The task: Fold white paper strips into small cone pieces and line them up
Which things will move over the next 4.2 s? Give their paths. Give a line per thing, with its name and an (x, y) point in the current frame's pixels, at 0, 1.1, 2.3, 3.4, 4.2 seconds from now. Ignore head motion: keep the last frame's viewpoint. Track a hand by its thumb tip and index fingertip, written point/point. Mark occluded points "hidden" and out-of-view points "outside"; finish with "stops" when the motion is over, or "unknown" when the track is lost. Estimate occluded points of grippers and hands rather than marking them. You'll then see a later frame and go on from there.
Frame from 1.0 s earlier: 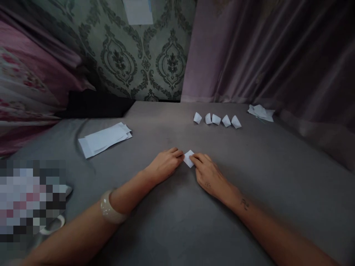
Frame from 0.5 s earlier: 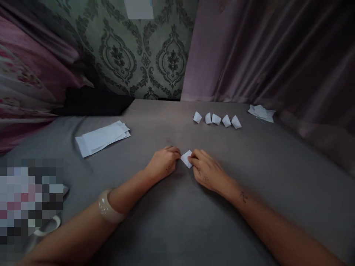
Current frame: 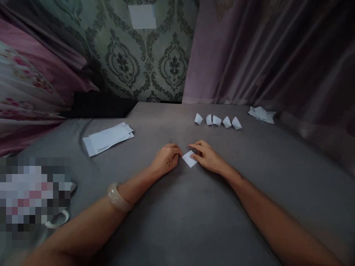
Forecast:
small folded white paper piece: (190, 159) (195, 166) (191, 155) stops
left hand: (176, 154)/(184, 157) (176, 152)/(183, 152) (189, 159)/(185, 160) (186, 154)/(183, 157) (188, 153)/(184, 157)
right hand: (192, 155)/(188, 150) (201, 163)/(187, 159) (197, 158)/(194, 161) (194, 156)/(196, 160) (195, 155)/(196, 160)

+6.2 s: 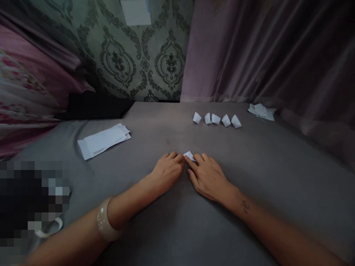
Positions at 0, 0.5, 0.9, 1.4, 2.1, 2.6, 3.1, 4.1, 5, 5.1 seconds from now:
small folded white paper piece: (189, 156) (188, 156) (189, 156) (189, 150) (194, 153) (197, 155) (197, 162) (194, 159) (191, 163) (191, 164)
left hand: (180, 169)/(184, 165) (173, 165)/(177, 166) (188, 158)/(185, 154) (193, 153)/(188, 146) (194, 156)/(191, 155) (194, 160)/(192, 157) (198, 159)/(198, 167) (196, 161)/(191, 161) (194, 156)/(193, 160) (194, 156)/(192, 161)
right hand: (189, 171)/(185, 158) (197, 169)/(194, 163) (198, 163)/(197, 166) (205, 150)/(202, 149) (199, 155)/(197, 153) (198, 156)/(195, 157) (202, 162)/(199, 166) (196, 160)/(195, 161) (193, 159)/(192, 167) (192, 159)/(193, 169)

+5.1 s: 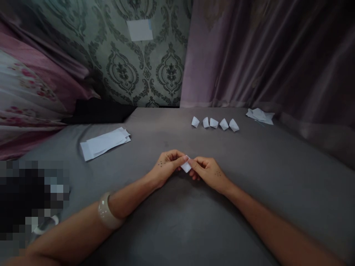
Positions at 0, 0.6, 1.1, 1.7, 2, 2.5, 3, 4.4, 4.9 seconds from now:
left hand: (190, 156)/(187, 162) (189, 154)/(186, 157) (190, 154)/(186, 158) (186, 159)/(186, 156) (188, 159)/(187, 162) (190, 161)/(190, 157) (191, 163)/(189, 162) (189, 168)/(188, 161) (187, 170)/(185, 167)
right hand: (187, 159)/(189, 170) (184, 161)/(185, 171) (182, 163)/(183, 174) (188, 165)/(184, 157) (189, 161)/(183, 163) (190, 160)/(188, 162) (189, 163)/(190, 165) (190, 163)/(192, 162) (191, 166)/(191, 168)

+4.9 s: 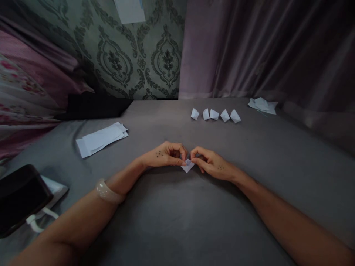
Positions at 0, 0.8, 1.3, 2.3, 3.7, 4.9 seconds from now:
small folded white paper piece: (187, 166) (189, 162) (190, 156) (189, 156) (191, 152) (188, 151)
left hand: (187, 165)/(185, 162) (184, 163)/(185, 167) (182, 159)/(186, 161) (183, 158)/(188, 159) (186, 155)/(184, 153) (187, 146)/(184, 144)
right hand: (192, 160)/(192, 162) (199, 164)/(194, 165) (201, 160)/(196, 163) (199, 161)/(194, 163) (196, 156)/(196, 158) (188, 158)/(188, 161)

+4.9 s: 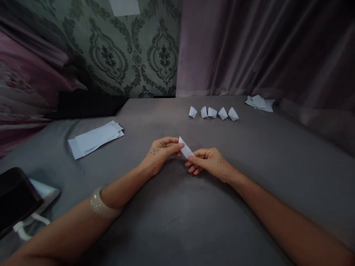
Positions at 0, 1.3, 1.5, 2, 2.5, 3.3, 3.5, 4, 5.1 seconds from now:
small folded white paper piece: (186, 150) (181, 154) (180, 154) (177, 154) (185, 150) (181, 160) (182, 158) (182, 163) (185, 161)
left hand: (185, 145)/(182, 143) (183, 143)/(180, 152) (180, 141)/(177, 152) (175, 139)/(174, 148) (185, 144)/(184, 143) (186, 150)/(188, 147) (186, 149)/(188, 150) (188, 154)/(184, 155) (188, 152)/(184, 154)
right hand: (186, 157)/(186, 160) (179, 161)/(179, 167) (178, 162)/(181, 170) (173, 160)/(174, 170) (186, 157)/(185, 161) (184, 154)/(184, 161) (188, 151)/(185, 154) (184, 151)/(180, 153) (186, 152)/(181, 155)

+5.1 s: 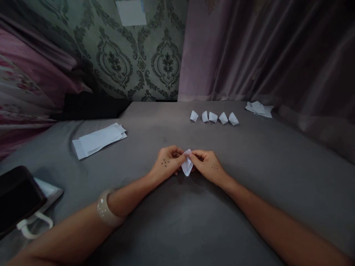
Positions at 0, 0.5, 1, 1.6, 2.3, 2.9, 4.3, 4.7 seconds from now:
small folded white paper piece: (187, 163) (188, 164) (187, 165) (189, 168) (183, 149) (182, 147) (185, 154) (183, 154)
left hand: (190, 155)/(186, 157) (192, 155)/(188, 158) (189, 155)/(189, 160) (186, 155)/(186, 161) (175, 145)/(177, 143) (173, 144)/(173, 145) (180, 151)/(185, 152) (179, 148)/(181, 146)
right hand: (188, 155)/(182, 158) (188, 154)/(185, 154) (190, 154)/(185, 155) (189, 154)/(186, 154) (187, 151)/(184, 153) (185, 154)/(184, 149) (192, 155)/(189, 164) (189, 158)/(185, 159)

